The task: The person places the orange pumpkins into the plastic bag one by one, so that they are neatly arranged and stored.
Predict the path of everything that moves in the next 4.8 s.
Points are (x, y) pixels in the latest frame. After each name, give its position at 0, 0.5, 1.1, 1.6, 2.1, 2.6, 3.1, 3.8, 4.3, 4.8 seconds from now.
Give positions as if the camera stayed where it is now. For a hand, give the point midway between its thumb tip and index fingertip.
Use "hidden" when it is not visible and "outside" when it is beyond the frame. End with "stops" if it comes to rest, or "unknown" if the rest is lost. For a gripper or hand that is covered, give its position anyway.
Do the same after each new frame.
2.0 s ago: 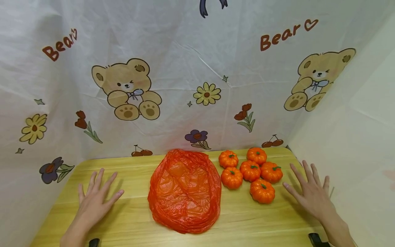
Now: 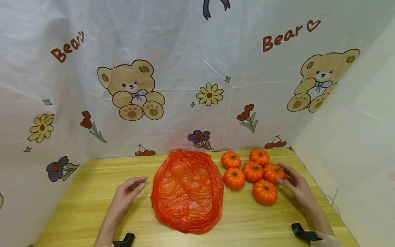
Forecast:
small orange pumpkin: (274, 173) (274, 173) (274, 173) (279, 169) (279, 165) (262, 156) (246, 153) (221, 151) (201, 152) (186, 157)
left hand: (146, 182) (159, 183) (160, 186) stops
right hand: (282, 172) (280, 173) (280, 173) (287, 171) (287, 165) (269, 157) (252, 154) (227, 151) (206, 152) (191, 157)

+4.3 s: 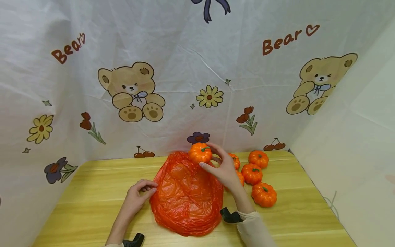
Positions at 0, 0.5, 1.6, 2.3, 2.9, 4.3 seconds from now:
small orange pumpkin: (201, 154) (185, 159) (170, 182) (168, 187) stops
right hand: (205, 154) (190, 159) (174, 182) (171, 185) (179, 177) (226, 170)

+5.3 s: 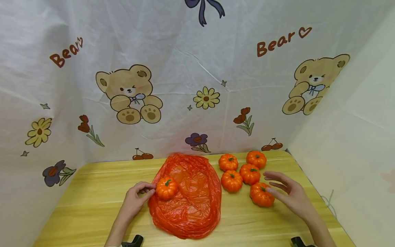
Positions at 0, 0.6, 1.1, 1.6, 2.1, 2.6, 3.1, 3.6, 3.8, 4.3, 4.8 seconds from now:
small orange pumpkin: (262, 195) (262, 195) (262, 194) (263, 192) (267, 182) (251, 172) (228, 170) (215, 174) (207, 177) (185, 182) (175, 197)
right hand: (270, 182) (265, 188) (264, 193) (266, 190) (270, 182) (255, 170) (232, 169) (217, 174) (208, 177) (186, 182) (176, 199)

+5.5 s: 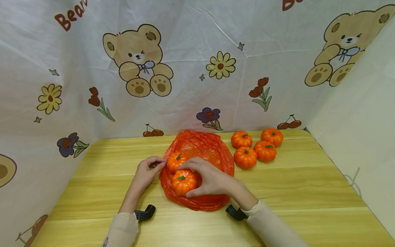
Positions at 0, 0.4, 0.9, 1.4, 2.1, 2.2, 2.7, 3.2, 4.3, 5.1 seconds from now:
small orange pumpkin: (245, 158) (245, 158) (245, 158) (245, 158) (245, 158) (245, 158) (245, 158) (246, 161) (245, 154) (225, 144)
right hand: (184, 184) (184, 184) (184, 183) (191, 172) (222, 156) (228, 155) (251, 148) (246, 158) (247, 154) (226, 143)

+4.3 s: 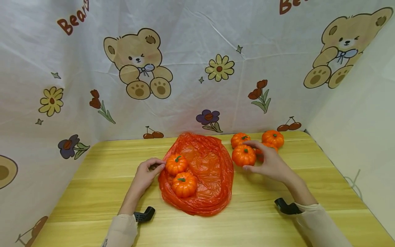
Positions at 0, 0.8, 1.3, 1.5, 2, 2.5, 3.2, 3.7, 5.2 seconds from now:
small orange pumpkin: (244, 156) (224, 145) (209, 139) (205, 137) (190, 138) (187, 144) (188, 148) stops
right hand: (246, 156) (226, 145) (211, 138) (206, 135) (193, 137) (188, 143) (191, 146) (194, 146) (217, 139)

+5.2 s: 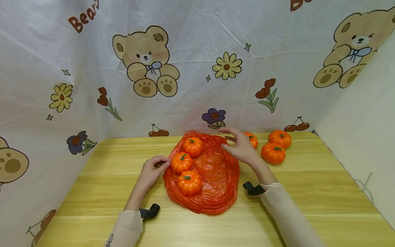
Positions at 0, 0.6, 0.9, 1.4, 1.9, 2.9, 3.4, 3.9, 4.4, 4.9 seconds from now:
small orange pumpkin: (273, 153) (273, 153) (273, 153) (273, 153) (273, 153) (272, 154) (269, 155) (272, 152) (270, 150) (259, 146)
right hand: (223, 138) (244, 135) (255, 136) (280, 137) (289, 142) (276, 155) (274, 155) (278, 151) (274, 149) (263, 146)

